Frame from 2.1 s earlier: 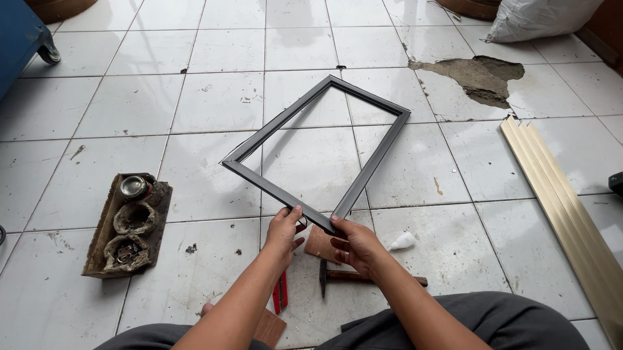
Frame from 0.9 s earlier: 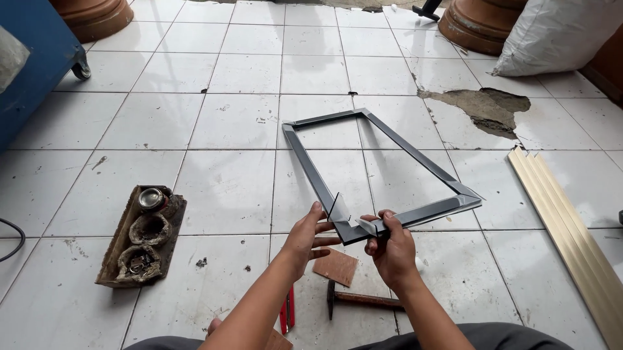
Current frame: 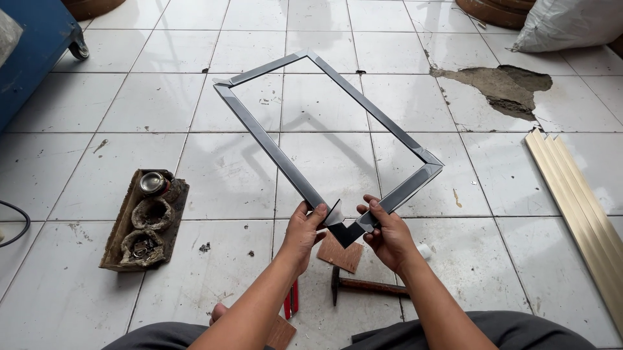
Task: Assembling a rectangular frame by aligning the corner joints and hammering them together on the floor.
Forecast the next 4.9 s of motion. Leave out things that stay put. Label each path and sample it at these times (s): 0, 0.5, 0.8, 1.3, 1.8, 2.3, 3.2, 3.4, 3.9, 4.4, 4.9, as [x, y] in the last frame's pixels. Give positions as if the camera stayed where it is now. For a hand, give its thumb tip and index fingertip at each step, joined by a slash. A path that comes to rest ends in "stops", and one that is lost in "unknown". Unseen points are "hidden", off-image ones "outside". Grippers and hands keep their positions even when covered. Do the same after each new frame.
dark gray rectangular frame: [328, 146] [320, 141] [320, 156] [317, 144] [355, 130] [354, 131] [347, 156] [351, 154] [347, 160] [340, 168] [340, 168]
left hand: [326, 204]/[325, 206] [317, 203]/[322, 207] [315, 203]/[320, 206] [325, 204]/[323, 204] [323, 195]/[304, 196] [342, 203]/[337, 192] [312, 204]/[311, 204] [344, 225]/[349, 238] [324, 237]/[320, 244] [301, 197]/[310, 211] [276, 196]/[291, 203]
right hand: [374, 201]/[368, 198] [347, 241]/[338, 223] [339, 246]/[339, 233] [356, 211]/[346, 230] [368, 208]/[362, 197] [338, 229]/[344, 202] [361, 221]/[356, 228] [362, 219]/[360, 227] [362, 236]/[361, 243] [245, 263]/[252, 264] [181, 260]/[170, 257]

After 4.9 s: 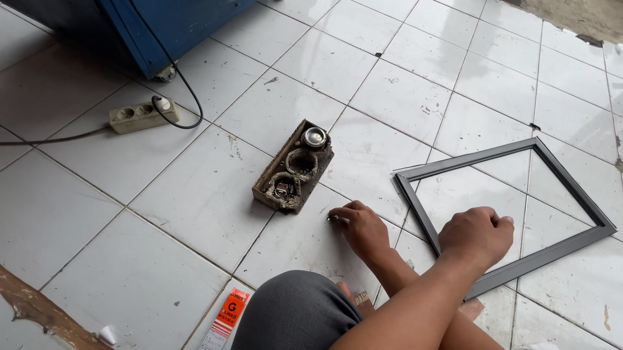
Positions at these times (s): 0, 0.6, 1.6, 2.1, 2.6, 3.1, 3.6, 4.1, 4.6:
dark gray rectangular frame: [504, 214] [504, 214] [507, 212] [502, 210] [500, 209] [490, 205] stops
hammer with wooden handle: outside outside outside outside outside outside [548, 349] [553, 334] [531, 335]
left hand: [501, 222]/[496, 234] [494, 219]/[489, 232] [468, 322]/[481, 295] [471, 327]/[483, 296] [470, 334]/[483, 299] [474, 334]/[485, 297] [467, 328]/[480, 296] [462, 320]/[471, 293] [466, 326]/[472, 295]
right hand: [342, 222]/[332, 213] [378, 239]/[378, 235] [516, 293]/[510, 285] [494, 296]/[492, 290] [492, 296]/[490, 289] [515, 306]/[512, 296] [523, 339]/[524, 330] [537, 313]/[533, 292] [519, 314]/[511, 295]

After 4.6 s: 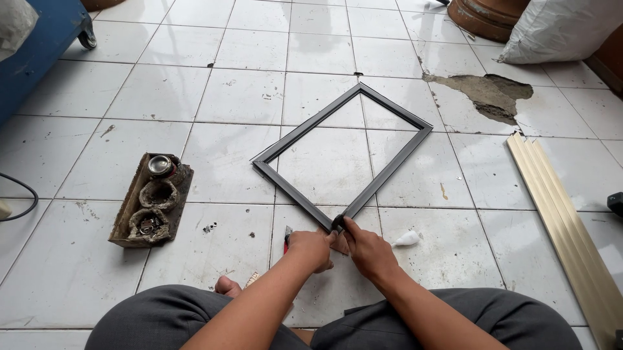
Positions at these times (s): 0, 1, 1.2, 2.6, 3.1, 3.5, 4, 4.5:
hammer with wooden handle: [362, 243] [362, 243] [363, 244] [344, 277] [349, 286] [354, 293] stops
left hand: [331, 262]/[333, 235] [334, 264]/[333, 239] [333, 262]/[333, 238] [140, 189]/[160, 185] [140, 164]/[155, 166] [194, 162]/[205, 166] [328, 250]/[326, 242] [334, 229]/[334, 222]
right hand: [349, 232]/[345, 221] [347, 232]/[343, 221] [349, 234]/[347, 222] [292, 267]/[295, 266] [194, 223]/[194, 223] [225, 219]/[232, 215] [367, 210]/[370, 208] [336, 221]/[338, 220]

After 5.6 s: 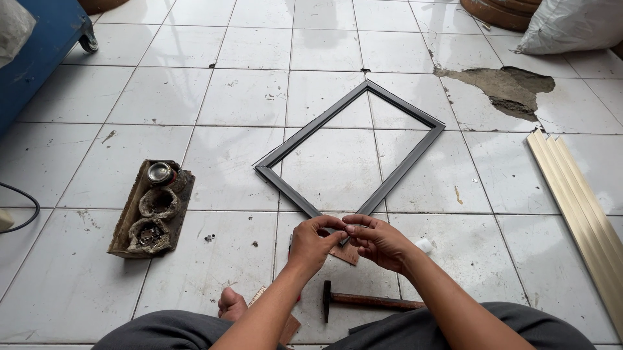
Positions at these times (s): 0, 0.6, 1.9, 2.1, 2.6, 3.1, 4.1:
left hand: [344, 236]/[345, 229] [334, 264]/[337, 251] [333, 264]/[331, 237] [333, 265]/[332, 237] [333, 265]/[331, 238] [333, 265]/[331, 237] [318, 265]/[330, 232]
right hand: [348, 228]/[346, 221] [350, 234]/[348, 219] [349, 242]/[349, 239] [350, 242]/[350, 239] [350, 241]/[349, 237] [349, 242]/[349, 238] [344, 314]/[346, 294]

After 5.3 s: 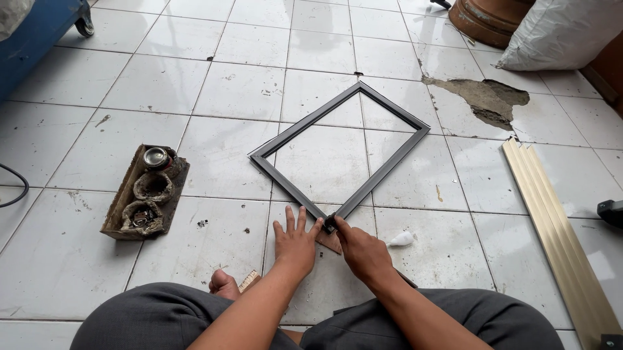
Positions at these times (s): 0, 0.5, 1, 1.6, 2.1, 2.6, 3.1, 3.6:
hammer with wooden handle: [362, 248] [361, 247] [364, 236] [363, 244] [376, 266] [366, 273] hidden hidden
left hand: [303, 245]/[317, 222] [303, 246]/[318, 221] [303, 246]/[319, 220] [304, 245]/[319, 219] [311, 241]/[315, 217] [311, 217]/[310, 197] [305, 198]/[295, 207] [303, 198]/[307, 203]
right hand: [342, 232]/[336, 218] [344, 234]/[341, 223] [348, 226]/[344, 212] [346, 231]/[342, 220] [357, 271]/[352, 262] [349, 218]/[330, 200] [336, 204]/[326, 197] [352, 198]/[342, 216]

